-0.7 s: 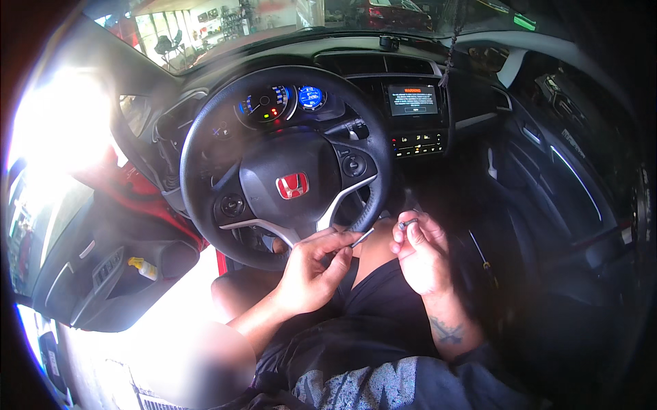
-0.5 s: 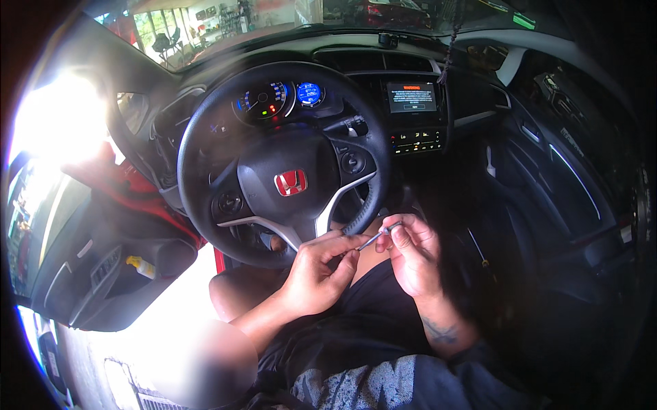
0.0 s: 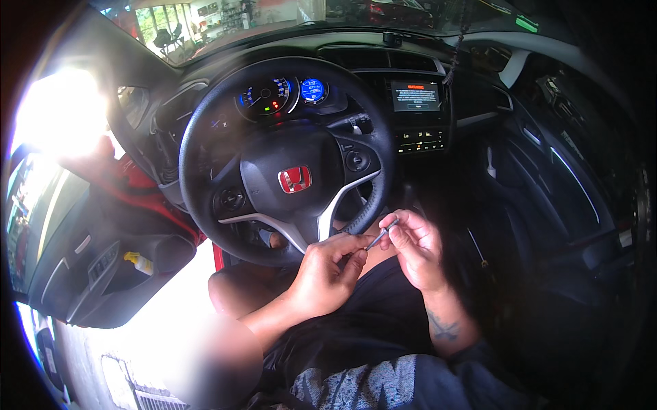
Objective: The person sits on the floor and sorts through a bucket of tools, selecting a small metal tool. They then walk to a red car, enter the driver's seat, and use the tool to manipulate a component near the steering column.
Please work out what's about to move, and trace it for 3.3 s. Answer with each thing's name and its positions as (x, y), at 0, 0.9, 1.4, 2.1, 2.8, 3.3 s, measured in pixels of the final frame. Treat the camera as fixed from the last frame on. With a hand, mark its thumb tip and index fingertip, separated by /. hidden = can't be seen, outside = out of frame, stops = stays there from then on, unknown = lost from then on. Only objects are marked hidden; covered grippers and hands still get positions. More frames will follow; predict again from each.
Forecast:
small metal wrench: (389, 227) (364, 247) (367, 249) (346, 241) (387, 212) (443, 157)
left hand: (362, 256)/(371, 240) (368, 268)/(361, 221) (366, 255)/(369, 242) (332, 246)/(332, 232) (325, 240)/(320, 212) (159, 98)/(173, 114)
right hand: (392, 229)/(383, 224) (368, 256)/(367, 243) (369, 256)/(379, 233) (363, 252)/(357, 244) (404, 228)/(400, 223) (455, 166)/(450, 163)

